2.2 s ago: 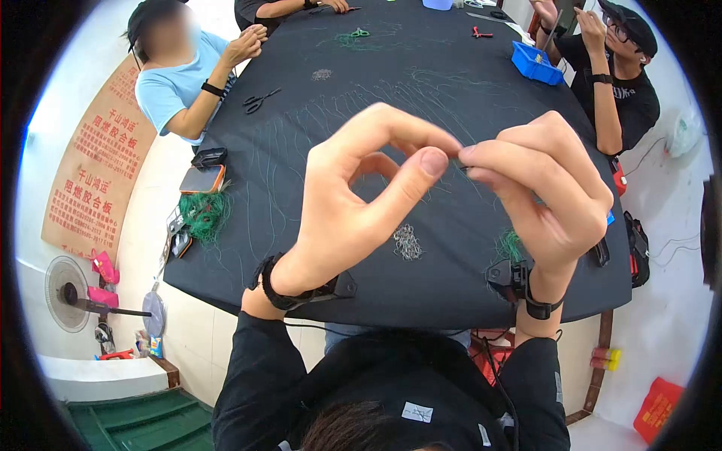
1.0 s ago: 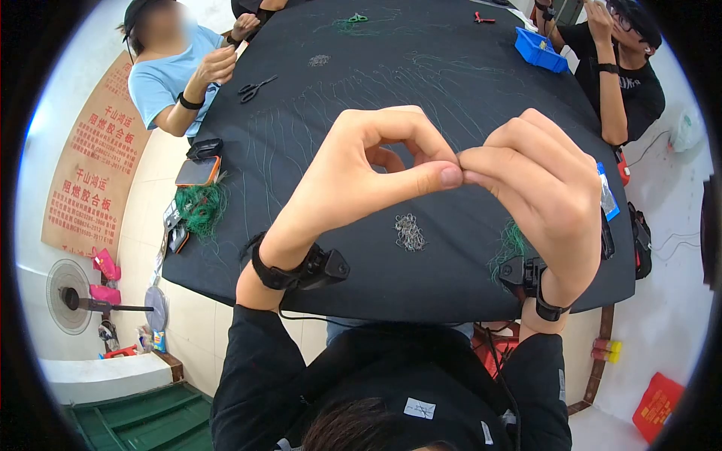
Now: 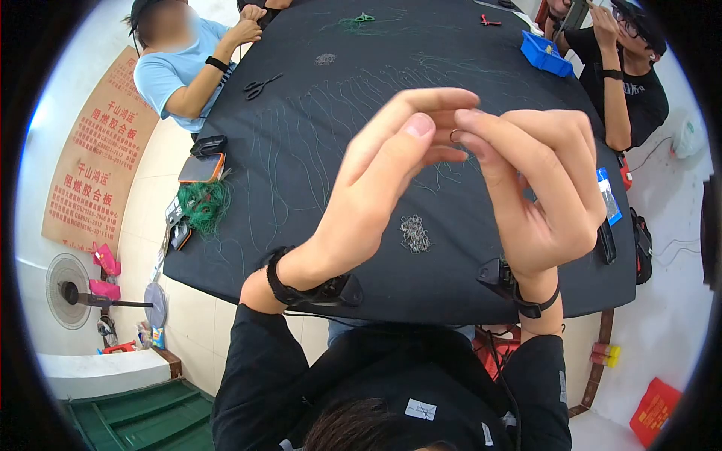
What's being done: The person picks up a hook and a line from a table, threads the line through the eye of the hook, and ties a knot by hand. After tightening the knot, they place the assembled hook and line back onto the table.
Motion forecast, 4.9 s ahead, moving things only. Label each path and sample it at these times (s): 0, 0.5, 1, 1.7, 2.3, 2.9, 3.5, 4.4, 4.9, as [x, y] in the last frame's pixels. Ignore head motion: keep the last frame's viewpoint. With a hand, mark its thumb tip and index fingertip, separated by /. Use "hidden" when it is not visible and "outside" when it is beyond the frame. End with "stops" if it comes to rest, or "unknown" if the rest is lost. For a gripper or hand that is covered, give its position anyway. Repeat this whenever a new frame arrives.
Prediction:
small metal fishing hook: [455, 136] [470, 143] [478, 156] [475, 163] [472, 170] [473, 184] [489, 181] [505, 167] [513, 160]
thin green fishing line: [453, 167] [473, 155] [462, 160] [467, 166] [471, 171] [473, 184] [464, 179] [471, 158] [457, 152]
left hand: [426, 106]/[471, 102] [444, 138]/[466, 155] [441, 170]/[417, 182] [469, 167]/[468, 145] [462, 170]/[436, 159] [452, 184]/[421, 175] [426, 146]/[437, 130] [408, 129]/[437, 126] [399, 104]/[417, 86]
right hand: [473, 136]/[479, 111] [493, 146]/[500, 118] [499, 161]/[509, 133] [486, 179]/[500, 146] [496, 176]/[504, 153] [483, 188]/[499, 163] [504, 186]/[527, 163] [527, 171]/[549, 152] [531, 163]/[551, 145]

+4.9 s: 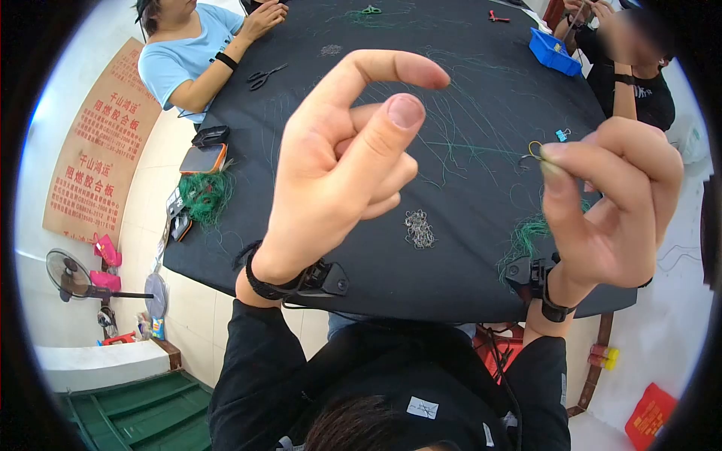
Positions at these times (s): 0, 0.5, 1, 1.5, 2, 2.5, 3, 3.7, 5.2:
small metal fishing hook: [528, 158] [496, 167] [517, 165] [496, 172] [485, 159] hidden hidden [472, 179] hidden
thin green fishing line: [472, 148] [503, 172] [519, 157] [502, 159] [485, 162] [386, 116] [514, 99] [503, 188] [481, 205]
left hand: [412, 94]/[430, 77] [427, 87]/[496, 155] [474, 154]/[484, 118] [478, 188]/[472, 141] [468, 164]/[453, 150] [246, 45]/[246, 62] [413, 95]/[400, 90] [459, 164]/[431, 144] [432, 179]/[442, 169]
right hand: [546, 162]/[568, 145] [516, 173]/[537, 154] [540, 170]/[562, 150] [499, 174]/[522, 157] [484, 194]/[514, 132] [452, 144]/[426, 182] [673, 119]/[679, 116] [579, 136]/[583, 102] [493, 246]/[502, 230]

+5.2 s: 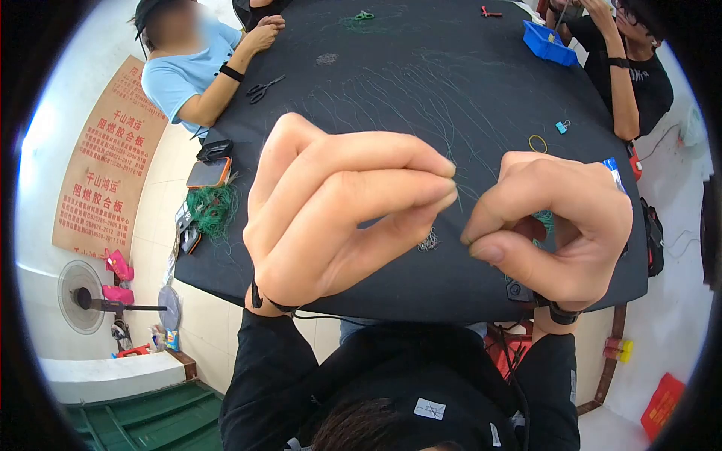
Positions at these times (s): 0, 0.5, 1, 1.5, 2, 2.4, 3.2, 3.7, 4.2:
small metal fishing hook: hidden hidden [440, 193] [437, 186] [434, 178] [432, 172] [446, 184] hidden hidden
thin green fishing line: [461, 205] [487, 220] [444, 198] [468, 197] [466, 220] [438, 174] [447, 212] [448, 185] [447, 173]
left hand: [414, 183]/[417, 174] [440, 201]/[445, 193] [416, 182]/[400, 187] [437, 228]/[438, 217] [428, 201]/[426, 192] [392, 164]/[384, 165] [410, 178]/[409, 177] [413, 177]/[404, 165] [423, 191]/[421, 175]
right hand: [479, 245]/[485, 229] [514, 242]/[517, 226] [438, 258]/[442, 249] [475, 173]/[476, 166] [470, 249]/[482, 233] [422, 218]/[419, 209] [447, 249]/[447, 239] [436, 246]/[444, 237] [439, 215]/[443, 204]

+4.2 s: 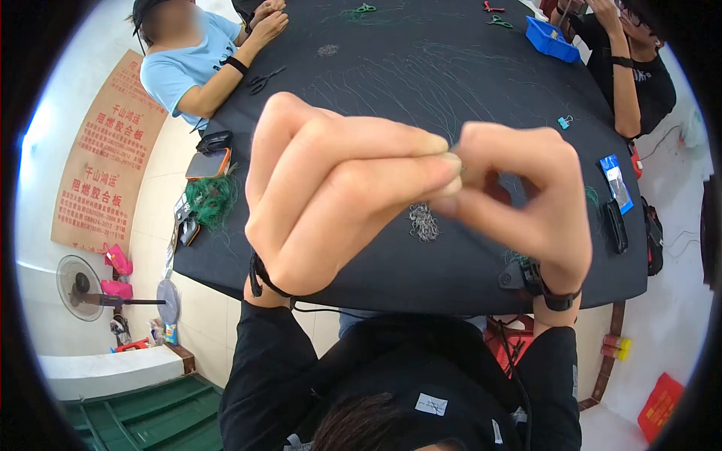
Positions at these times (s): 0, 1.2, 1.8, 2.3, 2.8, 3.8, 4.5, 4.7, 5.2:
small metal fishing hook: hidden hidden hidden [447, 122] hidden hidden [455, 152] [460, 166] hidden
thin green fishing line: [458, 158] [344, 117] [466, 177] [438, 128] [408, 40] [401, 40] [444, 165] [448, 177] [255, 276]
left hand: [434, 175]/[434, 156] [253, 91]/[289, 79] [455, 168]/[453, 162] [415, 122]/[418, 110] [220, 41]/[215, 40] [256, 40]/[246, 38] [424, 146]/[423, 131] [426, 162]/[428, 146] [227, 208]/[224, 204]
right hand: [448, 202]/[452, 190] [437, 155]/[399, 183] [453, 83]/[448, 63] [462, 140]/[469, 108] [607, 71]/[602, 57] [559, 81]/[541, 92] [481, 161]/[476, 158] [475, 169]/[471, 163] [344, 344]/[343, 339]

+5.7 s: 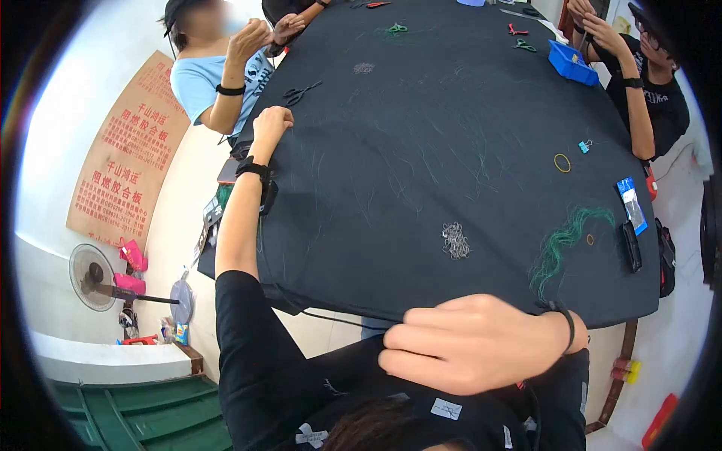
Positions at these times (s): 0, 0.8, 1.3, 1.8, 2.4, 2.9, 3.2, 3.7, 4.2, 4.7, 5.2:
thin green fishing line: [266, 231] [312, 191] [312, 191] [312, 191] [312, 191] [312, 191] [312, 191] [312, 191] [312, 191] hidden hidden
thin green fishing line: hidden hidden [558, 223] [587, 205] [552, 138] [502, 127] [503, 145] hidden hidden hidden [543, 201]
small metal fishing hook: hidden hidden hidden hidden hidden hidden hidden hidden [436, 236] [516, 210] [540, 194]
left hand: [289, 125]/[290, 122] [297, 115]/[299, 105] [531, 213]/[544, 205] [577, 191]/[575, 188] [504, 130]/[502, 130] [379, 122]/[375, 125] [365, 155]/[362, 158] [425, 272]/[442, 256] [428, 238]/[427, 233] [502, 217]/[487, 148] [528, 185]/[523, 130]
right hand: [417, 369]/[415, 357] [674, 186]/[669, 172] unknown

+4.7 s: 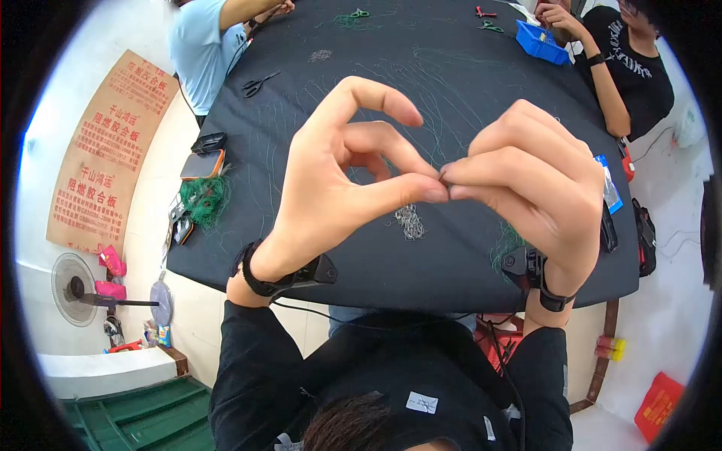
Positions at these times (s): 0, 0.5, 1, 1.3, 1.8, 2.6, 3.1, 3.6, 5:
thin green fishing line: hidden [472, 168] [476, 137] [478, 119] [466, 124] [463, 129] [415, 118] [470, 121] [471, 135]
small metal fishing hook: [442, 180] [467, 160] [474, 133] [478, 117] [467, 121] [462, 128] [460, 123] [458, 119] [442, 126]
left hand: [429, 190]/[403, 115] [452, 151]/[446, 92] [471, 115]/[482, 116] [468, 121]/[463, 119] [448, 118]/[435, 108] [442, 140]/[429, 122] [439, 136]/[428, 127] [434, 116]/[420, 108] [423, 121]/[399, 112]
right hand: [461, 197]/[471, 167] [476, 156]/[484, 134] [489, 119]/[504, 103] [481, 124]/[501, 100] [467, 129]/[488, 106] [451, 145]/[476, 108] [463, 146]/[475, 114] [477, 83]/[440, 72] [641, 87]/[647, 74]

